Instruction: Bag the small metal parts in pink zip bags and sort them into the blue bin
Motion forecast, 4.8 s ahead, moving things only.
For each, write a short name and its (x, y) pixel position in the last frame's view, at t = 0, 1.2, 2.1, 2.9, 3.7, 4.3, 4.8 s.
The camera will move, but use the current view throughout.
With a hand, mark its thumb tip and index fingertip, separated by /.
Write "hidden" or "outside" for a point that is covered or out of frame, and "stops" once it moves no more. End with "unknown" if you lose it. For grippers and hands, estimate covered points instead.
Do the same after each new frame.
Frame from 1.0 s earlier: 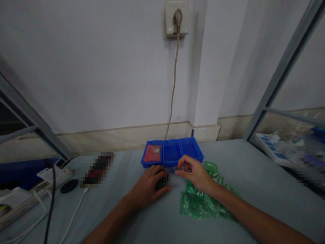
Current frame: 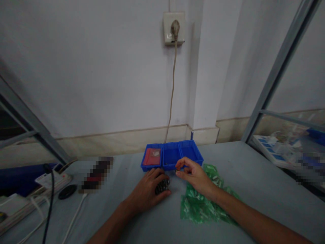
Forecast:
right hand: (175, 172)/(177, 168) (176, 171)/(175, 169) (178, 166)/(178, 173) (180, 163)/(183, 175) (177, 167)/(180, 177) (180, 161)/(181, 169) (177, 169)/(178, 165)

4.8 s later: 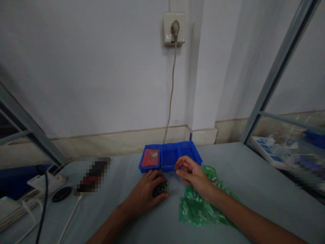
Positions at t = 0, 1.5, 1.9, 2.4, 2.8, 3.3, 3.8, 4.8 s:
right hand: (175, 171)/(177, 166) (178, 165)/(181, 166) (182, 161)/(185, 173) (177, 168)/(179, 169) (178, 166)/(179, 171) (180, 162)/(182, 173) (175, 172)/(178, 170) (178, 166)/(182, 176)

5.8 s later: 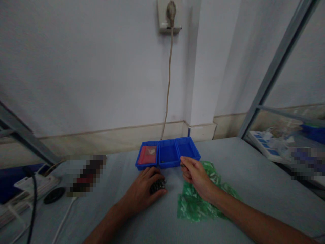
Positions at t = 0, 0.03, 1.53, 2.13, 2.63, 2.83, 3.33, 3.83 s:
right hand: (180, 157)/(184, 167) (181, 157)/(184, 167) (177, 161)/(177, 163) (174, 166)/(176, 162) (179, 158)/(179, 164) (181, 155)/(183, 168) (175, 163)/(179, 164) (175, 164)/(176, 166)

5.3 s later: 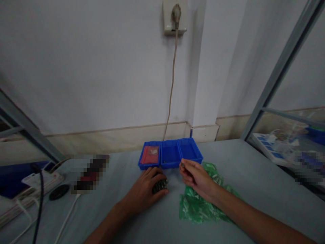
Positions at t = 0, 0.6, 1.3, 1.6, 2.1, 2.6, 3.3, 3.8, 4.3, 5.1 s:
right hand: (181, 160)/(182, 170) (180, 161)/(181, 167) (178, 163)/(180, 171) (180, 160)/(187, 174) (179, 162)/(182, 169) (179, 162)/(182, 169) (179, 162)/(181, 167) (176, 169)/(180, 166) (181, 158)/(182, 168) (182, 157)/(188, 169)

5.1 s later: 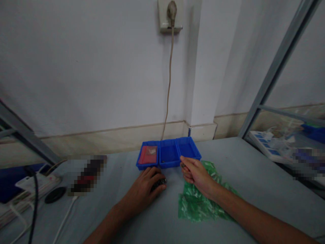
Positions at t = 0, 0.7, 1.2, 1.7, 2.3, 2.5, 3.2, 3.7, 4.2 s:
right hand: (180, 156)/(186, 169) (175, 164)/(178, 163) (182, 155)/(185, 170) (180, 157)/(181, 164) (178, 160)/(178, 165) (182, 155)/(182, 166) (174, 167)/(177, 165) (181, 155)/(181, 165) (182, 155)/(183, 162)

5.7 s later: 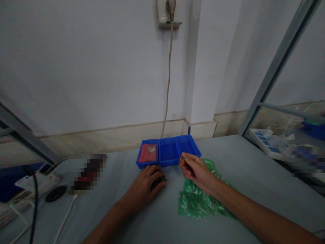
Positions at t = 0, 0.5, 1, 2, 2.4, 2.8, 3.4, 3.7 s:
small dark metal part: (183, 159) (180, 161) (180, 164) (180, 158) (179, 165) (177, 161) (183, 160) (183, 159)
right hand: (181, 153)/(182, 164) (175, 162)/(180, 161) (175, 165)/(178, 161) (178, 159)/(177, 156) (175, 168)/(178, 164) (175, 162)/(175, 160) (180, 156)/(178, 157) (181, 155)/(178, 157)

